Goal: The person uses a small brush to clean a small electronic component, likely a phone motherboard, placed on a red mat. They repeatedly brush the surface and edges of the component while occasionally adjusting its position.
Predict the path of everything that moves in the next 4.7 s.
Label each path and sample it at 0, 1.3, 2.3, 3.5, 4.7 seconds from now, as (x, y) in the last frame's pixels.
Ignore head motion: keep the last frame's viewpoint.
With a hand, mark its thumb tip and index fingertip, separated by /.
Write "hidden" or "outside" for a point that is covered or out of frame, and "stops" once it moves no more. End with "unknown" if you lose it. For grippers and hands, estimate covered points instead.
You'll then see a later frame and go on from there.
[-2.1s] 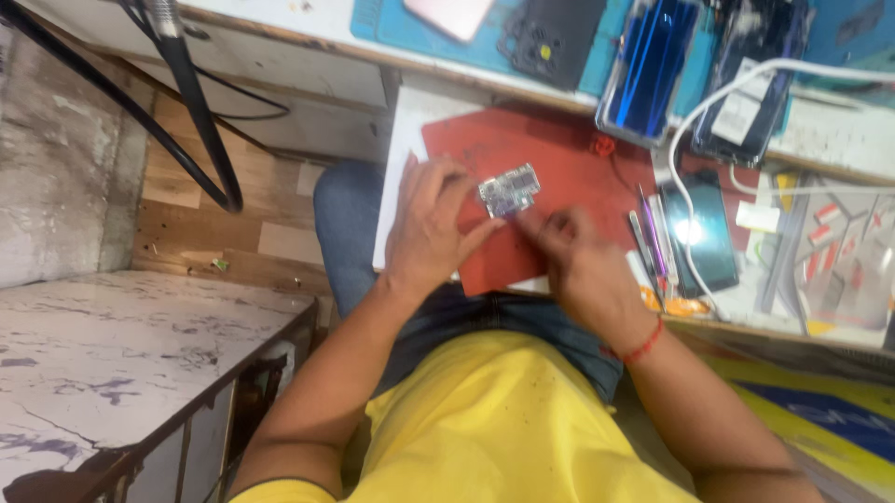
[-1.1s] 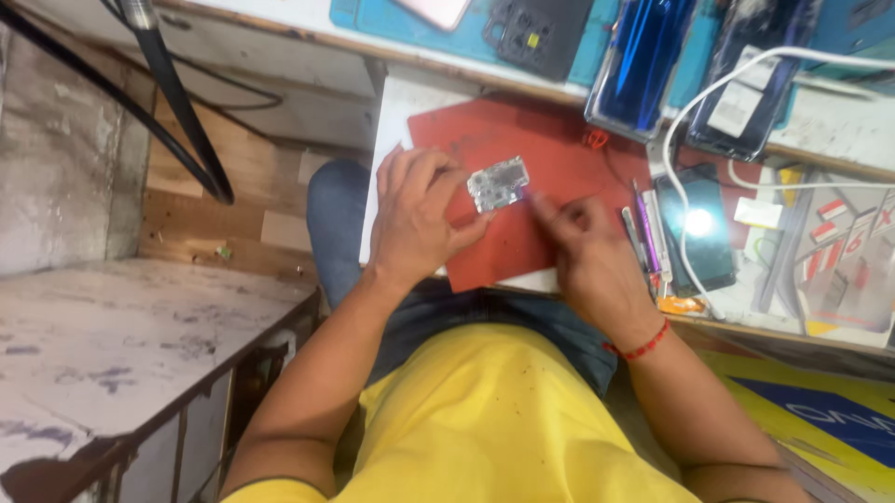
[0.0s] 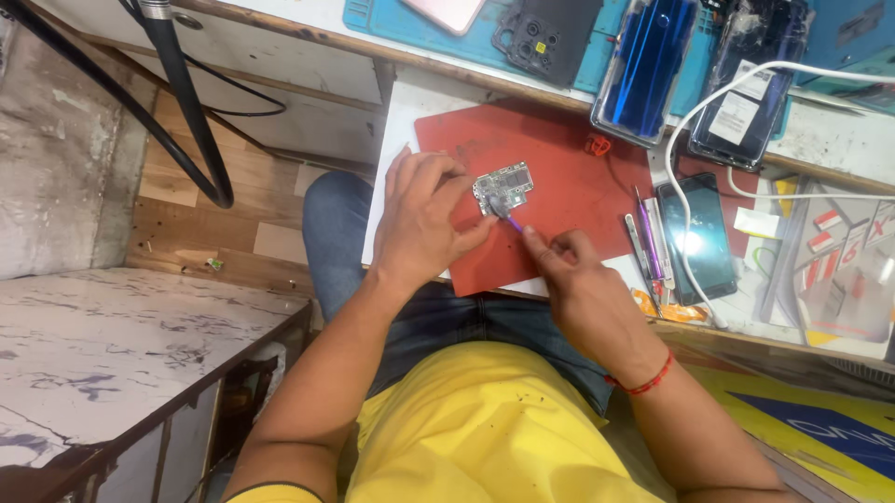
purple toothbrush: (519, 228) (512, 210) (527, 206) (529, 192) (528, 200)
right hand: (551, 265)/(527, 222) (551, 256)/(521, 212) (558, 248)/(530, 205) (566, 244)/(533, 200) (563, 251)/(532, 203)

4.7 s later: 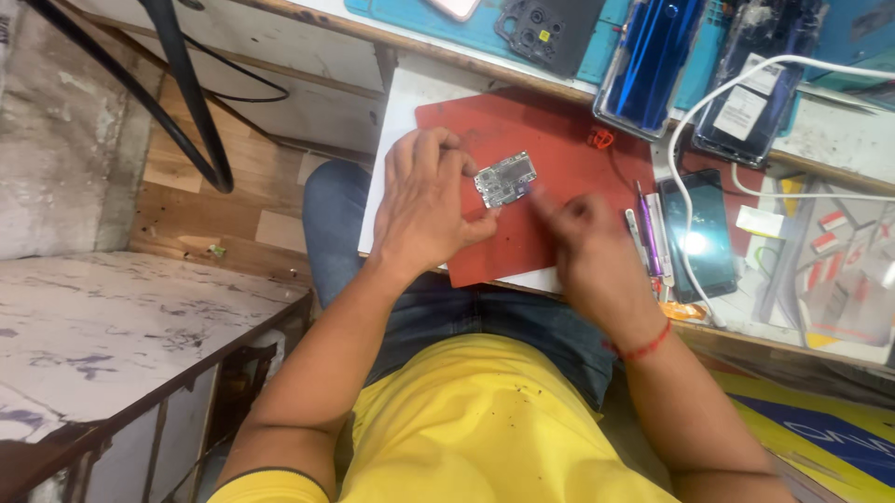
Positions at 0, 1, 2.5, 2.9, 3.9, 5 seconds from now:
purple toothbrush: (533, 193) (535, 194) (520, 208) (528, 199) (525, 208) (517, 213)
right hand: (566, 245)/(536, 196) (563, 245)/(533, 196) (561, 253)/(529, 209) (566, 244)/(531, 195) (557, 251)/(530, 209) (530, 256)/(526, 212)

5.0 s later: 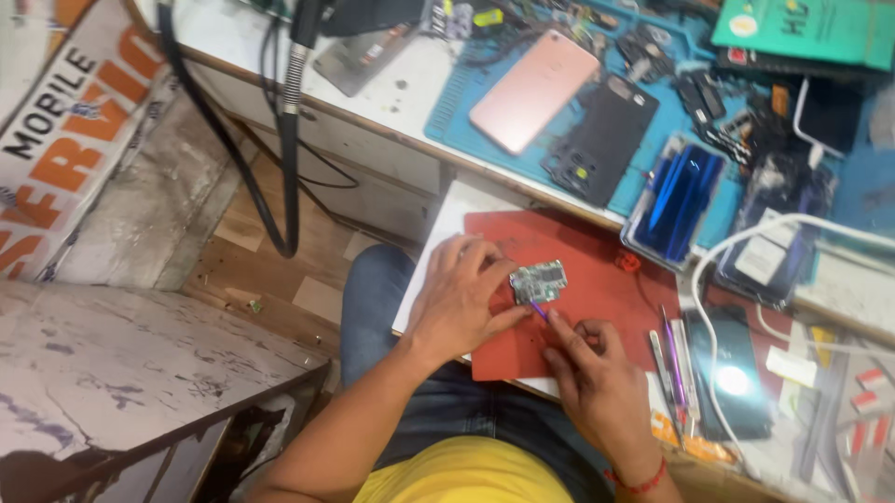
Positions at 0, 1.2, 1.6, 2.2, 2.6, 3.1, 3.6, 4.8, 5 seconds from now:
purple toothbrush: (544, 314) (545, 323) (545, 327) (544, 328) (549, 317) (580, 299) (548, 314) (592, 303) (636, 300)
right hand: (550, 356)/(552, 315) (541, 363)/(552, 321) (543, 361)/(553, 321) (551, 353)/(549, 321) (557, 354)/(554, 315) (582, 344)/(584, 303) (558, 355)/(553, 316) (594, 338)/(598, 302) (624, 334)/(640, 298)

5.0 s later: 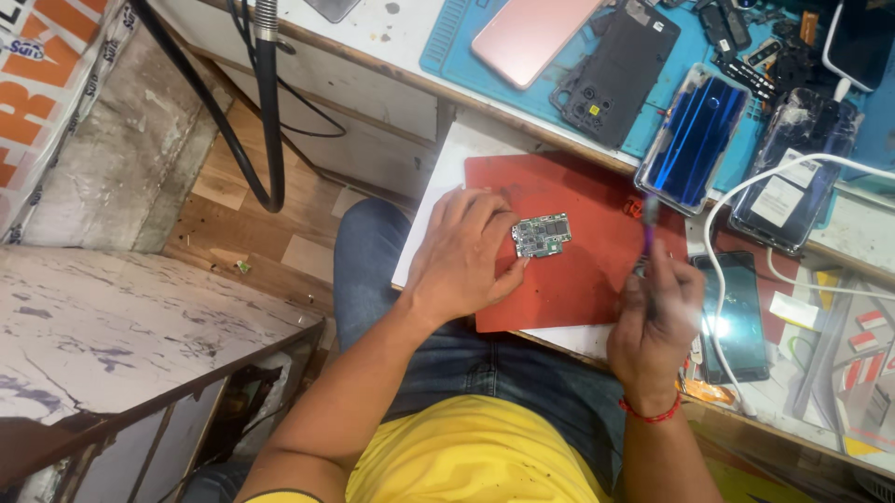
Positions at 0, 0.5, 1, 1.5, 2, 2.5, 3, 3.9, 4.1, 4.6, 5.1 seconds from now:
purple toothbrush: (649, 242) (566, 248) (566, 246) (563, 249) (583, 225) (566, 235) (564, 234) (571, 223) (558, 237) (568, 225) (574, 221)
left hand: (520, 263)/(514, 219) (519, 265)/(512, 220) (516, 266)/(513, 220) (521, 263)/(514, 219) (523, 252)/(515, 207) (518, 251)/(511, 207) (522, 251)/(511, 211) (517, 249)/(507, 208) (521, 258)/(513, 198) stops
right hand: (635, 278)/(654, 240) (581, 284)/(572, 250) (579, 282)/(572, 249) (579, 288)/(569, 251) (595, 270)/(585, 231) (589, 282)/(565, 232) (595, 287)/(565, 236) (600, 273)/(577, 224) (593, 290)/(562, 242) (593, 283)/(570, 235) (590, 271)/(577, 227)

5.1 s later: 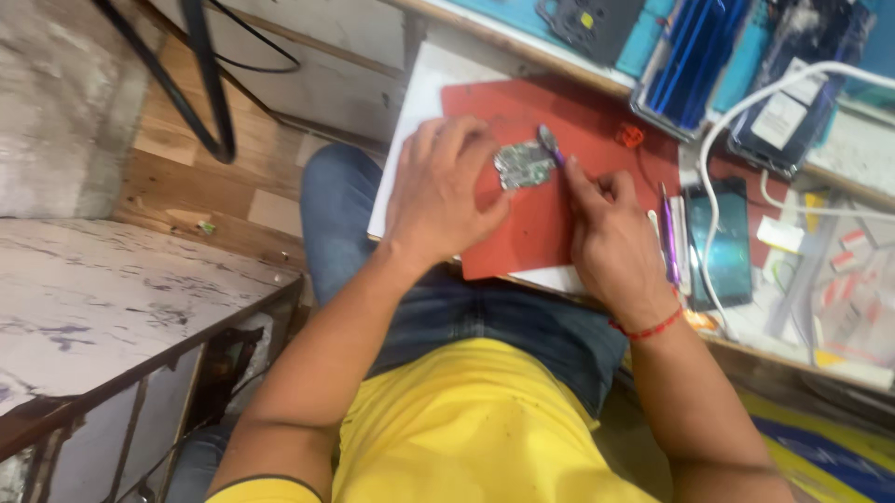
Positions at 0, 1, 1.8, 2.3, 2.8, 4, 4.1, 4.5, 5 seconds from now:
purple toothbrush: (562, 162) (556, 170) (552, 163) (520, 186) (526, 198) (528, 196) (542, 170) (535, 191) (531, 198)
right hand: (581, 217)/(566, 169) (586, 227)/(565, 169) (585, 222)/(555, 171) (561, 232)/(522, 187) (564, 243)/(530, 195) (558, 236)/(529, 189) (572, 224)/(546, 174) (572, 238)/(537, 192) (574, 243)/(541, 196)

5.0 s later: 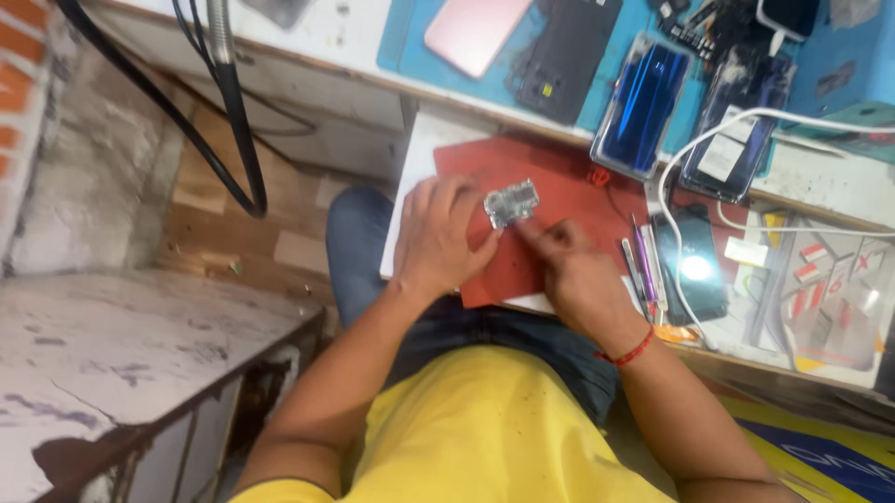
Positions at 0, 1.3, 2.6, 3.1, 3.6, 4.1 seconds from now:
purple toothbrush: (517, 224) (541, 189) (528, 202) (535, 191) (529, 203) (526, 211)
right hand: (559, 261)/(525, 221) (572, 244)/(548, 196) (555, 249)/(531, 209) (560, 244)/(538, 199) (557, 248)/(532, 204) (560, 251)/(530, 203)

